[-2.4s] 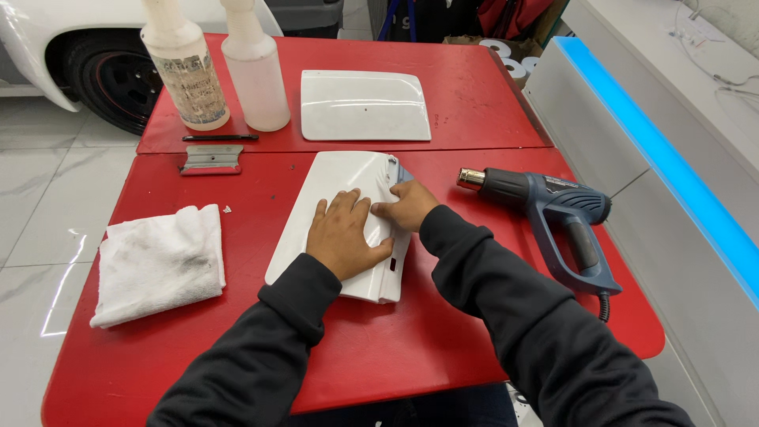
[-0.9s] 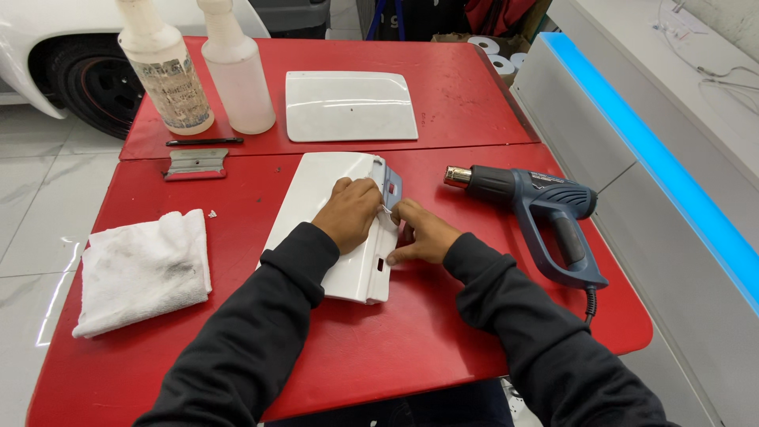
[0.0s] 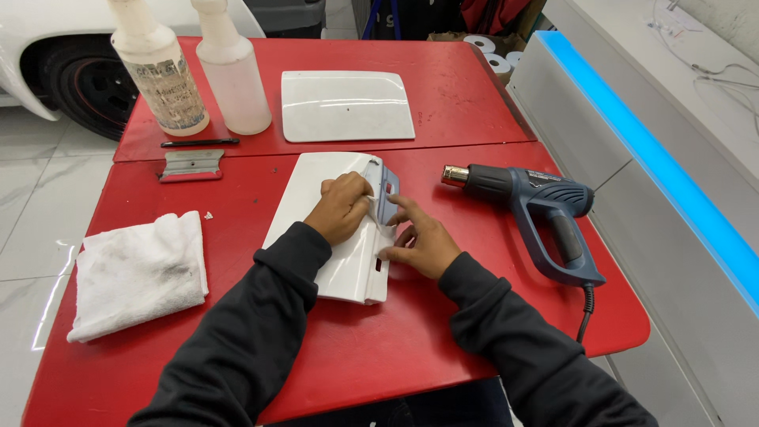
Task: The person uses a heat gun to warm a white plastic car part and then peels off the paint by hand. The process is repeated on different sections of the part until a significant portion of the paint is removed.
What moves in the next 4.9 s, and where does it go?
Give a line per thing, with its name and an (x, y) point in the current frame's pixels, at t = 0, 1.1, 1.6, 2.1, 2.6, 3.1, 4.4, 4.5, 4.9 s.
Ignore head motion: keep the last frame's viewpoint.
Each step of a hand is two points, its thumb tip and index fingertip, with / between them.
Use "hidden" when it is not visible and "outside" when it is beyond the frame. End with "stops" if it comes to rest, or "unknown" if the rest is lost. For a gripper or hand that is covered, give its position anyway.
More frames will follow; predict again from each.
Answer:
blue heat gun: (534, 196) (534, 196) (534, 196) (534, 196) (534, 196) (530, 198) (437, 65) (433, 63) (417, 84)
strip of white paint film: (372, 204) (361, 205) (357, 205) (348, 196) (350, 194) (347, 190) (338, 180) stops
left hand: (366, 196)/(369, 199) (359, 181)/(359, 196) (351, 174)/(352, 185) (318, 161)/(330, 172) (345, 174)/(321, 149) (345, 195)/(329, 210) (336, 193)/(321, 205) stops
right hand: (380, 255)/(389, 199) (372, 223)/(375, 213) (370, 222)/(374, 225) (378, 231)/(381, 240) (416, 245)/(430, 216) (549, 249)/(556, 259) (491, 122)/(497, 91) (486, 120)/(493, 76) (485, 137)/(492, 73)

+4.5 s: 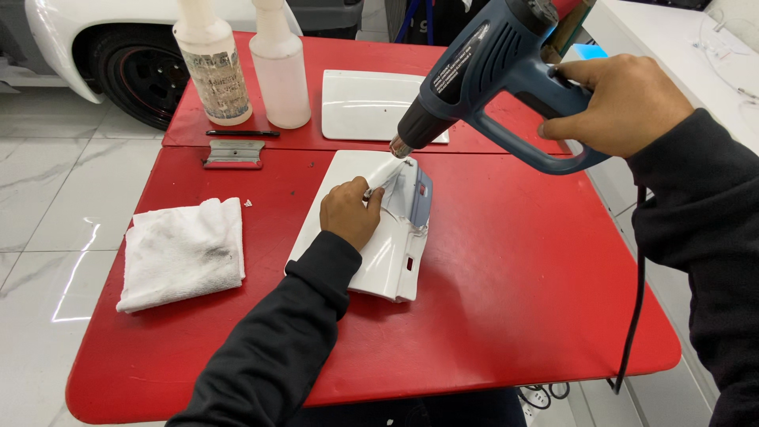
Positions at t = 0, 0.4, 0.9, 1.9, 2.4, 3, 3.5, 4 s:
blue heat gun: (496, 69) (481, 88) (476, 138) (457, 155) (463, 158) (531, 117) (538, 132) (509, 82)
right hand: (547, 128)/(555, 85) (544, 145)/(560, 82) (560, 172)/(562, 145) (553, 165)/(503, 153) (557, 171)/(512, 155) (589, 190)/(606, 80) (607, 202)/(625, 69) (571, 147)/(560, 71)

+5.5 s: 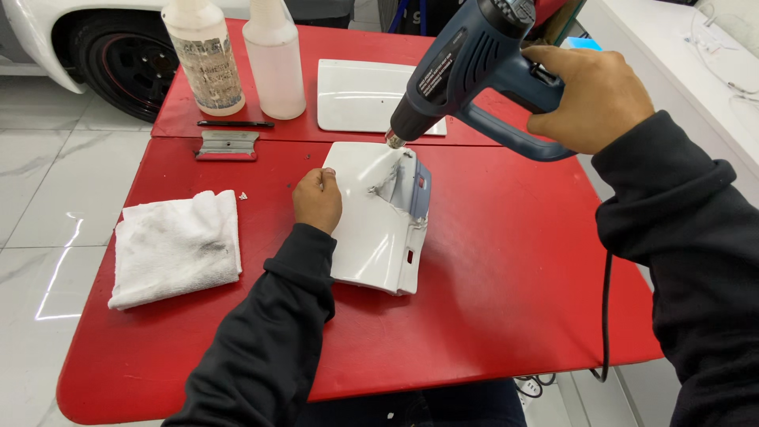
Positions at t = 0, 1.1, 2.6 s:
blue heat gun: (477, 69) (478, 69) (461, 52)
left hand: (326, 171)/(325, 194) (325, 172)/(333, 179) (315, 171)/(320, 174)
right hand: (542, 120)/(521, 55) (555, 128)/(537, 56) (542, 98)/(511, 29)

